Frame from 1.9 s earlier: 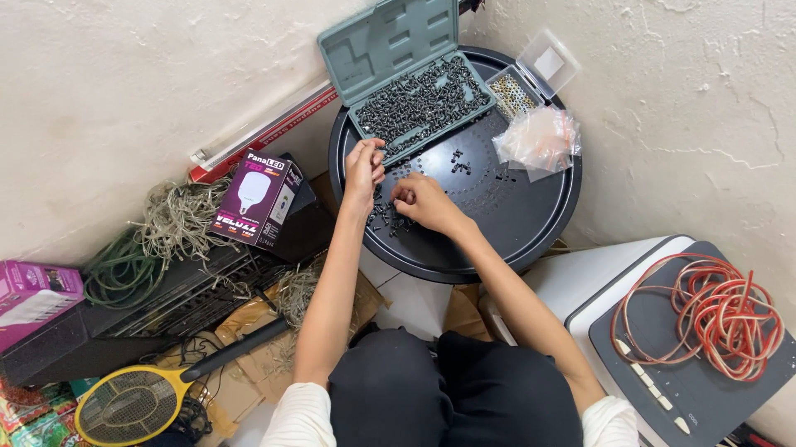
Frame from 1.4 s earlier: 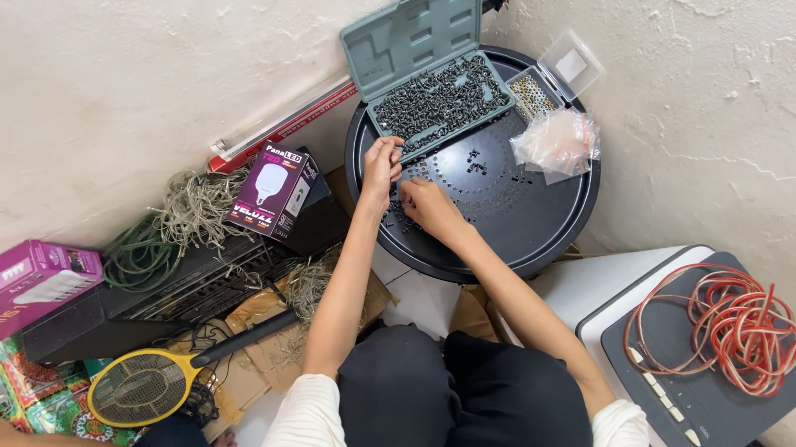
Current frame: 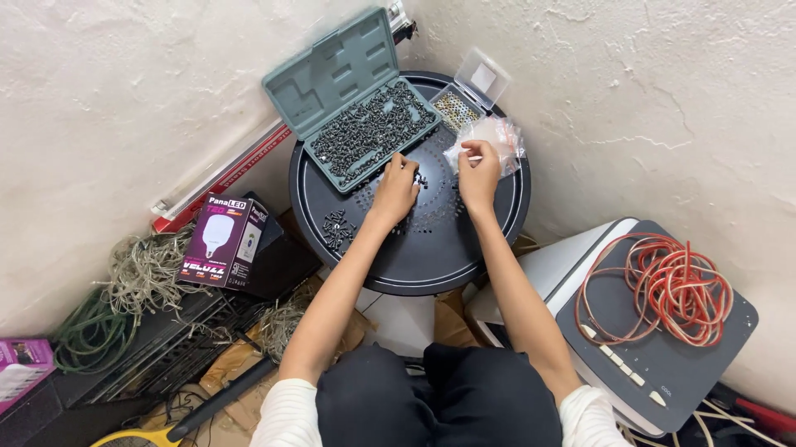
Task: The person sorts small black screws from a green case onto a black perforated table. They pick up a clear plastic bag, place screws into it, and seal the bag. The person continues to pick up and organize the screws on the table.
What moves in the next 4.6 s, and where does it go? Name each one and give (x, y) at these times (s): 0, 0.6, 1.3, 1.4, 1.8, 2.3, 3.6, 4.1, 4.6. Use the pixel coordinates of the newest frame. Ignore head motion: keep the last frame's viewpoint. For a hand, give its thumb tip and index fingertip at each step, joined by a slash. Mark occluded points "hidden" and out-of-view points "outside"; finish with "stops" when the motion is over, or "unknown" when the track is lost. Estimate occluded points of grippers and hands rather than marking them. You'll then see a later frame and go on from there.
small clear plastic bag: hidden (492, 152) (435, 134) (424, 136) (415, 139) (430, 152) (418, 145) (418, 137) (426, 129)
left hand: (415, 185)/(414, 167) (485, 139)/(467, 142) (416, 133)/(419, 131) (404, 138)/(408, 137) (388, 140)/(392, 141) (419, 154)/(414, 159) (406, 138)/(413, 150) (382, 129)/(386, 132) (404, 132)/(404, 134)
right hand: (464, 154)/(463, 144) (507, 161)/(515, 150) (450, 147)/(452, 138) (437, 151)/(439, 144) (436, 150)/(431, 147) (441, 153)/(441, 151) (427, 156)/(417, 147) (439, 135)/(433, 135) (446, 132)/(441, 133)

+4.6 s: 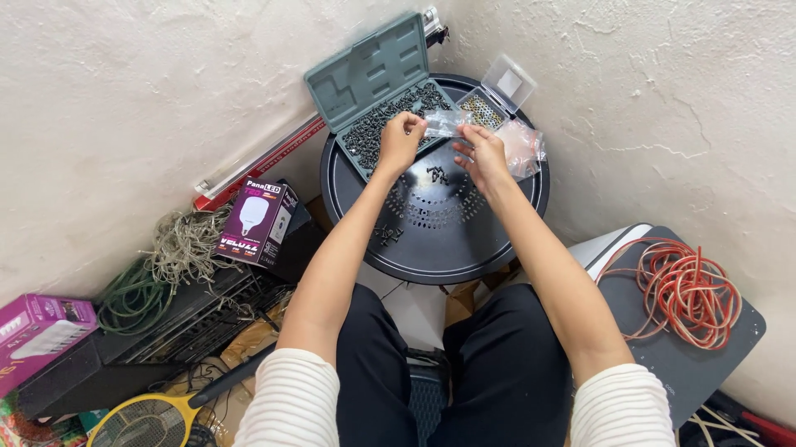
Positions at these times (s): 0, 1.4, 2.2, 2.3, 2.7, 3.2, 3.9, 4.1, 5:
small clear plastic bag: (445, 123) (437, 133) (431, 140) (428, 141) (435, 139) (425, 133) (417, 132) (422, 136) (427, 143)
small black screw: hidden hidden hidden hidden hidden hidden (446, 181) (450, 180) (452, 141)
left hand: (425, 124)/(424, 126) (418, 119)/(419, 129) (440, 154)/(437, 124) (442, 154)/(437, 125) (441, 149)/(437, 137) (426, 111)/(431, 117) (415, 105)/(437, 111) (421, 112)/(439, 118) (428, 119)/(444, 130)
right hand: (464, 126)/(459, 128) (455, 134)/(451, 136) (449, 128)/(434, 142) (441, 134)/(433, 144) (456, 123)/(434, 136) (464, 129)/(457, 126) (454, 184)/(458, 181) (457, 180)/(460, 179) (456, 146)/(454, 144)

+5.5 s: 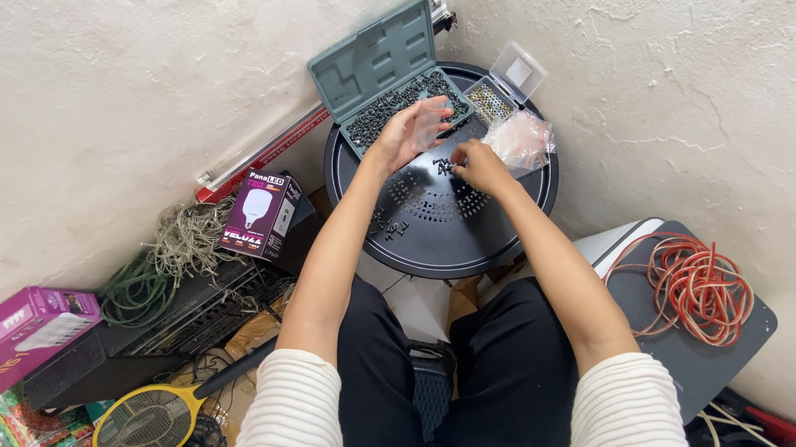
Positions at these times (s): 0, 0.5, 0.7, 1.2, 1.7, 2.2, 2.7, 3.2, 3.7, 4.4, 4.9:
small black screw: hidden (447, 166) (450, 159) (453, 114) hidden hidden hidden hidden hidden hidden hidden
small black screw: hidden hidden hidden hidden hidden hidden (447, 167) (457, 120) (448, 116) hidden hidden
left hand: (421, 99)/(443, 95) (422, 100)/(444, 100) (425, 104)/(445, 105) (436, 112)/(452, 113) (426, 103)/(445, 110) (430, 104)/(449, 111) (429, 105)/(449, 110) (436, 112)/(452, 117) stops
right hand: (456, 171)/(454, 165) (455, 170)/(454, 168) (455, 157)/(456, 155) (455, 111)/(453, 111) (455, 137)/(457, 136) (455, 174)/(453, 173) (458, 173)/(454, 174) (451, 142)/(448, 140) (456, 119)/(449, 117) (454, 166)/(448, 160) (453, 167)/(452, 162)

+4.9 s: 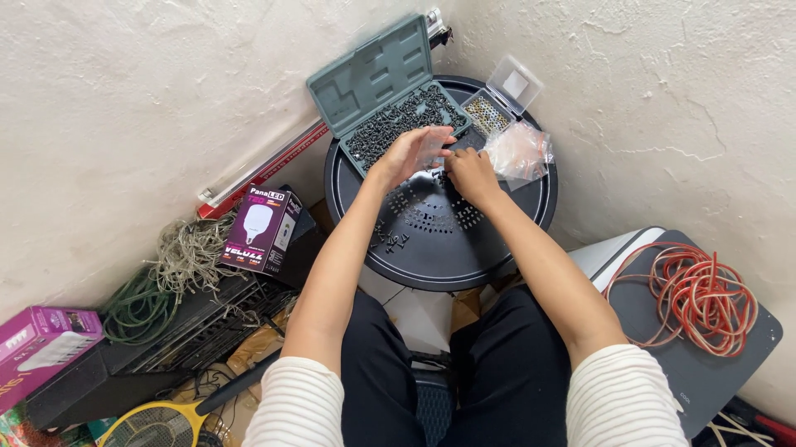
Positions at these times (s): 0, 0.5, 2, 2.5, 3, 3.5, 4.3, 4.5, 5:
small black screw: (445, 171) (453, 140) hidden hidden hidden hidden hidden hidden hidden
small black screw: hidden hidden hidden hidden (445, 182) (450, 134) hidden hidden hidden
left hand: (429, 124)/(451, 126) (436, 134)/(450, 137) (421, 120)/(438, 122) (426, 122)/(440, 122) (434, 130)/(442, 126) (439, 135)/(445, 134) (420, 112)/(439, 113) (422, 115)/(441, 116) (423, 120)/(442, 121)
right hand: (452, 176)/(451, 171) (455, 144)/(457, 141) (446, 184)/(446, 173) (444, 185)/(449, 181) (449, 187)/(454, 185) (453, 133)/(456, 132) (451, 177)/(446, 171) (446, 183)/(443, 173) (452, 179)/(449, 177)

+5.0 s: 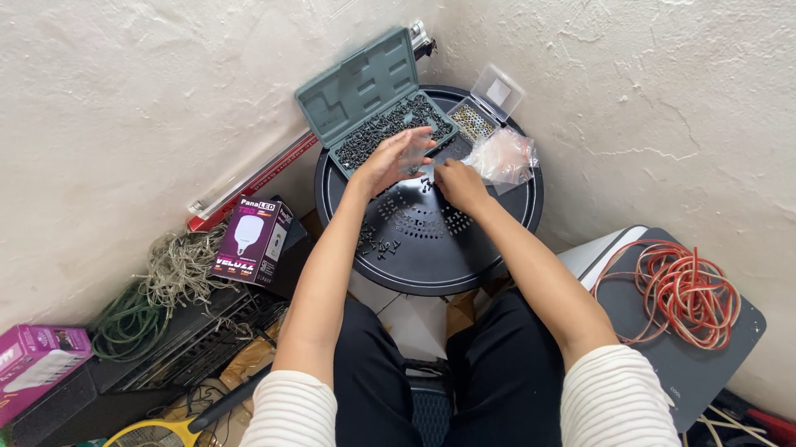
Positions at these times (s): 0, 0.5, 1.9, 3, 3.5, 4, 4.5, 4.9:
small black screw: (435, 181) (448, 138) hidden hidden hidden hidden hidden hidden
small black screw: hidden hidden (430, 183) (439, 140) hidden hidden hidden hidden
small black screw: hidden hidden hidden hidden hidden hidden (428, 186) (439, 133)
left hand: (413, 128)/(431, 129) (424, 138)/(436, 135) (419, 135)/(433, 137) (431, 149)/(434, 143) (424, 140)/(432, 139) (419, 137)/(429, 137) (421, 140)/(431, 140) (428, 144)/(432, 139)
right hand: (443, 185)/(441, 183) (449, 140)/(453, 136) (436, 187)/(437, 183) (441, 140)/(442, 136) (438, 155)/(437, 153) (433, 186)/(433, 182) (436, 189)/(435, 188) (442, 134)/(440, 133)

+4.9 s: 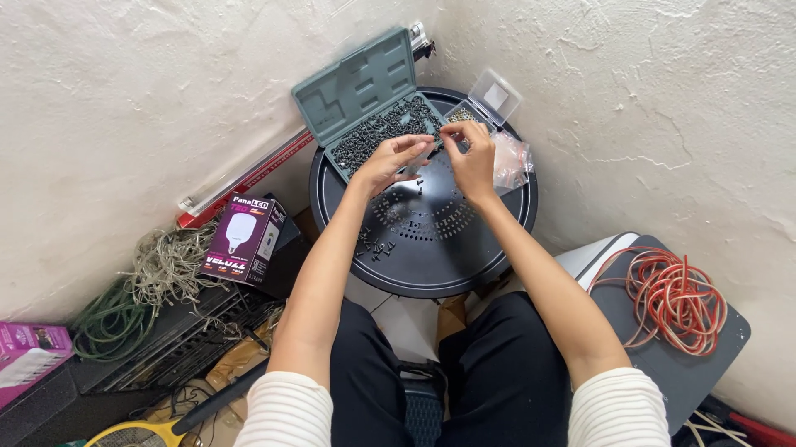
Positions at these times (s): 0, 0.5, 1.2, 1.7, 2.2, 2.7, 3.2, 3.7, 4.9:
small clear plastic bag: (414, 158) (410, 152) (408, 137) (414, 154) (414, 153) (419, 147) (411, 148) (412, 150) (420, 159)
small black screw: (419, 183) (419, 183) (419, 185) (418, 186) (444, 138) hidden hidden hidden hidden
left hand: (428, 144)/(431, 139) (414, 125)/(428, 129) (393, 109)/(418, 110) (406, 131)/(423, 131) (417, 139)/(425, 134) (414, 126)/(430, 128) (404, 125)/(422, 126) (405, 128)/(423, 130) (415, 140)/(425, 144)
right hand: (441, 134)/(440, 132) (442, 145)/(441, 141) (427, 186)/(418, 178) (427, 189)/(425, 183) (443, 142)/(446, 141) (450, 129)/(444, 128) (422, 199)/(426, 192) (429, 194)/(427, 194) (434, 147)/(434, 149)

